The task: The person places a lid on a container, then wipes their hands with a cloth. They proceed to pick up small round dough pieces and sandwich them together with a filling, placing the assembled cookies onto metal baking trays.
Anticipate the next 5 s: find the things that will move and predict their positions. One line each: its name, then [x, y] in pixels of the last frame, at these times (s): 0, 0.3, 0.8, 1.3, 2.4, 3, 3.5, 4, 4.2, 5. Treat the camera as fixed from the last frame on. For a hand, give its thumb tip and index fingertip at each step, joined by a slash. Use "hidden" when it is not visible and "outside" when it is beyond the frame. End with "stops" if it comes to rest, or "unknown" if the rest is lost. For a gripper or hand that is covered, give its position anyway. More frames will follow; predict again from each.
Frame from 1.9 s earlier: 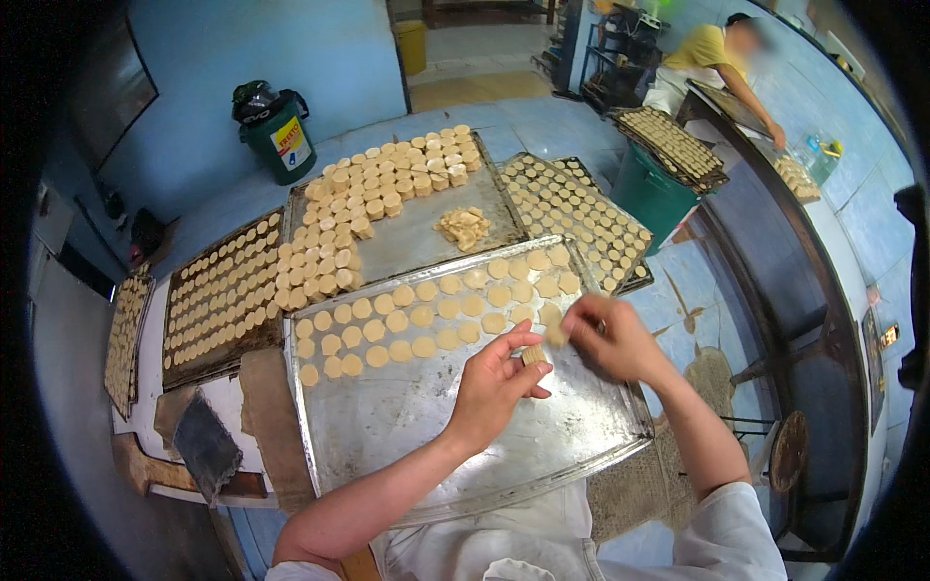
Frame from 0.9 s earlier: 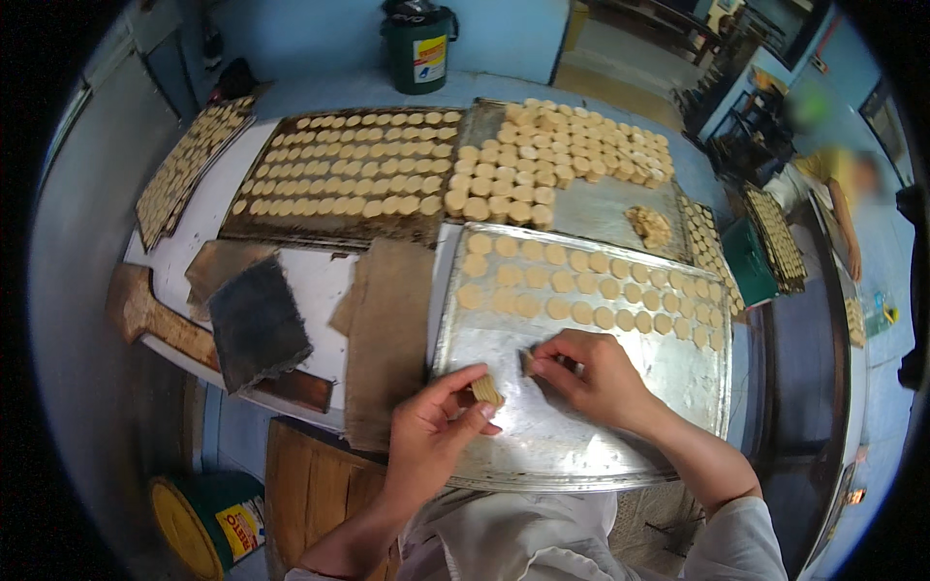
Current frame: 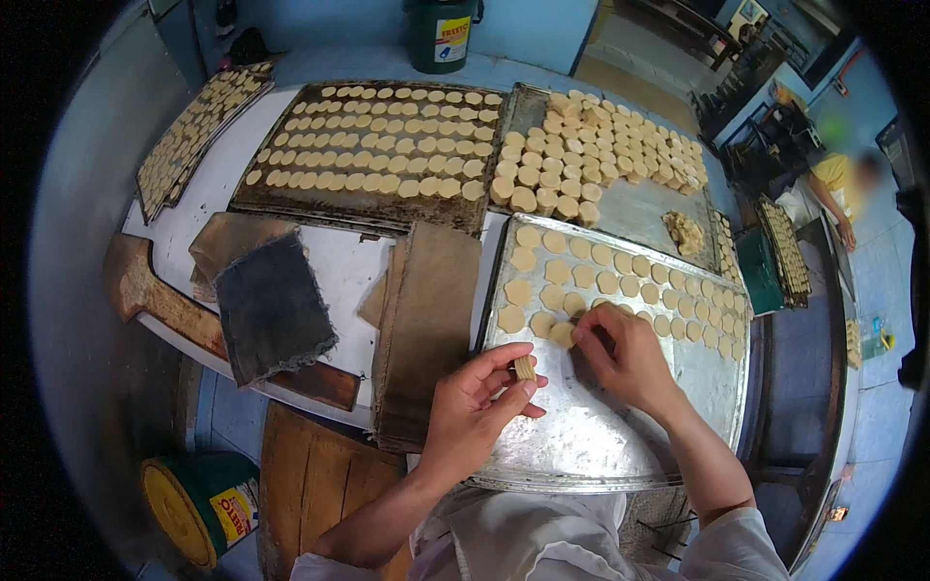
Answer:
stack of dough rounds: [525, 369] [549, 376] [546, 371] [578, 370] [595, 383] [621, 383] [650, 393] hidden hidden hidden
left hand: [531, 384]/[533, 348] [553, 392]/[557, 355] [553, 389]/[555, 351] [576, 392]/[578, 381] [590, 397]/[588, 391] [618, 394]/[621, 393] [640, 400]/[644, 399] [615, 401]/[623, 383] [585, 300]/[595, 267] [567, 176]/[572, 170]
right hand: [575, 333]/[580, 328] [581, 358]/[585, 354] [621, 347]/[625, 343] [590, 371]/[586, 371] [611, 386]/[616, 385] [655, 365]/[660, 361] [659, 403]/[662, 394] [688, 395]/[691, 398] [688, 434]/[690, 433] [683, 455]/[684, 445]

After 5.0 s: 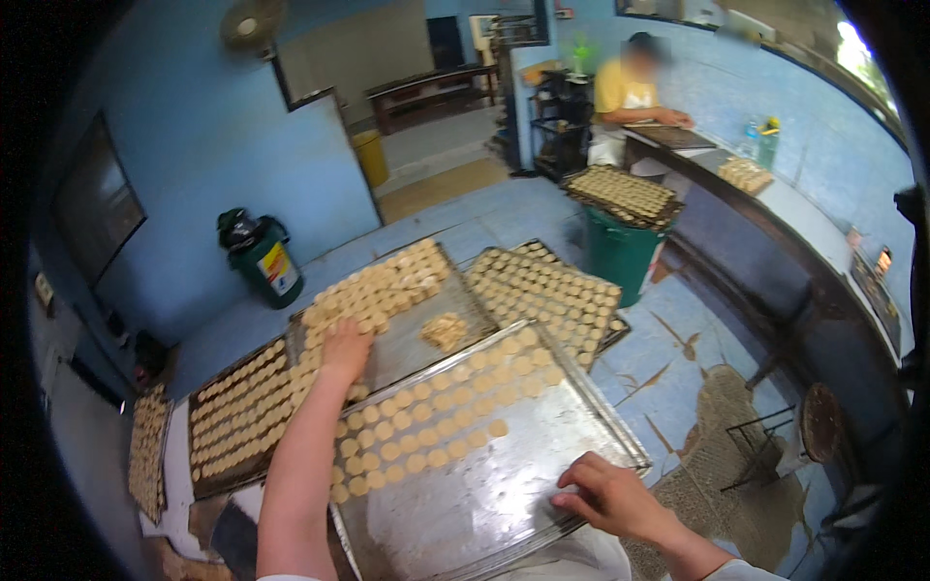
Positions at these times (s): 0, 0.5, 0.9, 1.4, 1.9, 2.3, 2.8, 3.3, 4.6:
stack of dough rounds: hidden [376, 342] [496, 489] [488, 481] [507, 466] [531, 456] [570, 447] [486, 502] [377, 535]
flat dough round: hidden hidden hidden [516, 445] [525, 415] stops
left hand: [362, 354]/[367, 344] [378, 359]/[380, 330] [507, 500]/[504, 471] [503, 488]/[497, 460] [518, 475]/[514, 450] [540, 465]/[538, 441] [579, 454]/[580, 428] [496, 515]/[495, 485] [382, 545]/[376, 521]
right hand: [557, 501]/[564, 488] [555, 492]/[560, 472] [521, 487]/[528, 478] [530, 437]/[532, 434] [525, 469]/[534, 465] [552, 447]/[556, 444] [582, 396]/[584, 390] [499, 511]/[507, 503] [384, 524]/[392, 518]

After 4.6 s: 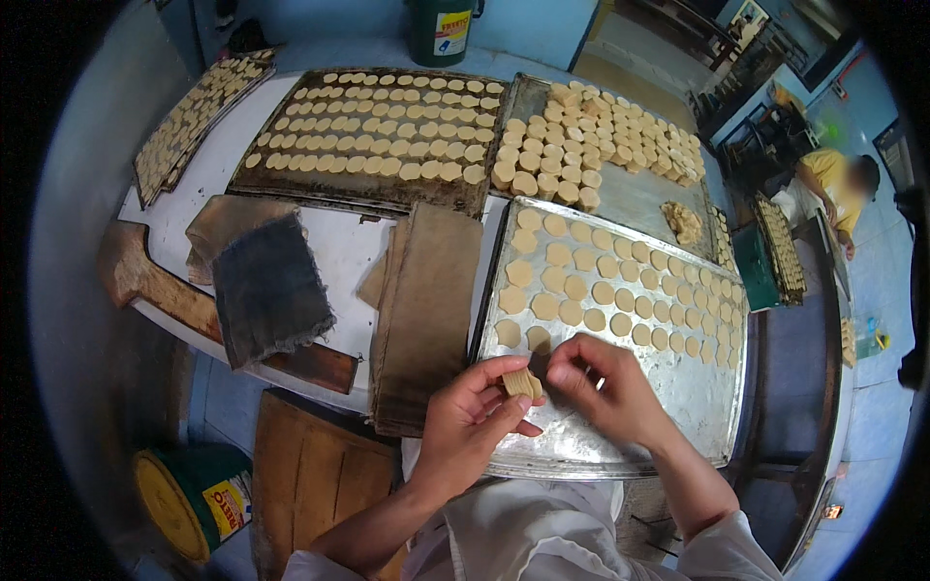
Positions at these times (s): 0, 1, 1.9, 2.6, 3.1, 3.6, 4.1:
stack of dough rounds: [520, 383] [546, 390] [572, 396] [580, 408] [591, 389] [612, 391] [629, 399]
left hand: [525, 401]/[527, 364] [547, 410]/[555, 369] [560, 400]/[570, 393] [581, 424]/[592, 386] [592, 407]/[594, 371] [609, 405]/[606, 395] [626, 411]/[626, 407]
right hand: [548, 376]/[555, 372] [568, 391]/[564, 393] [575, 416]/[588, 395] [622, 358]/[628, 355] [608, 398]/[612, 389] [625, 402]/[627, 401] [665, 385]/[666, 383]

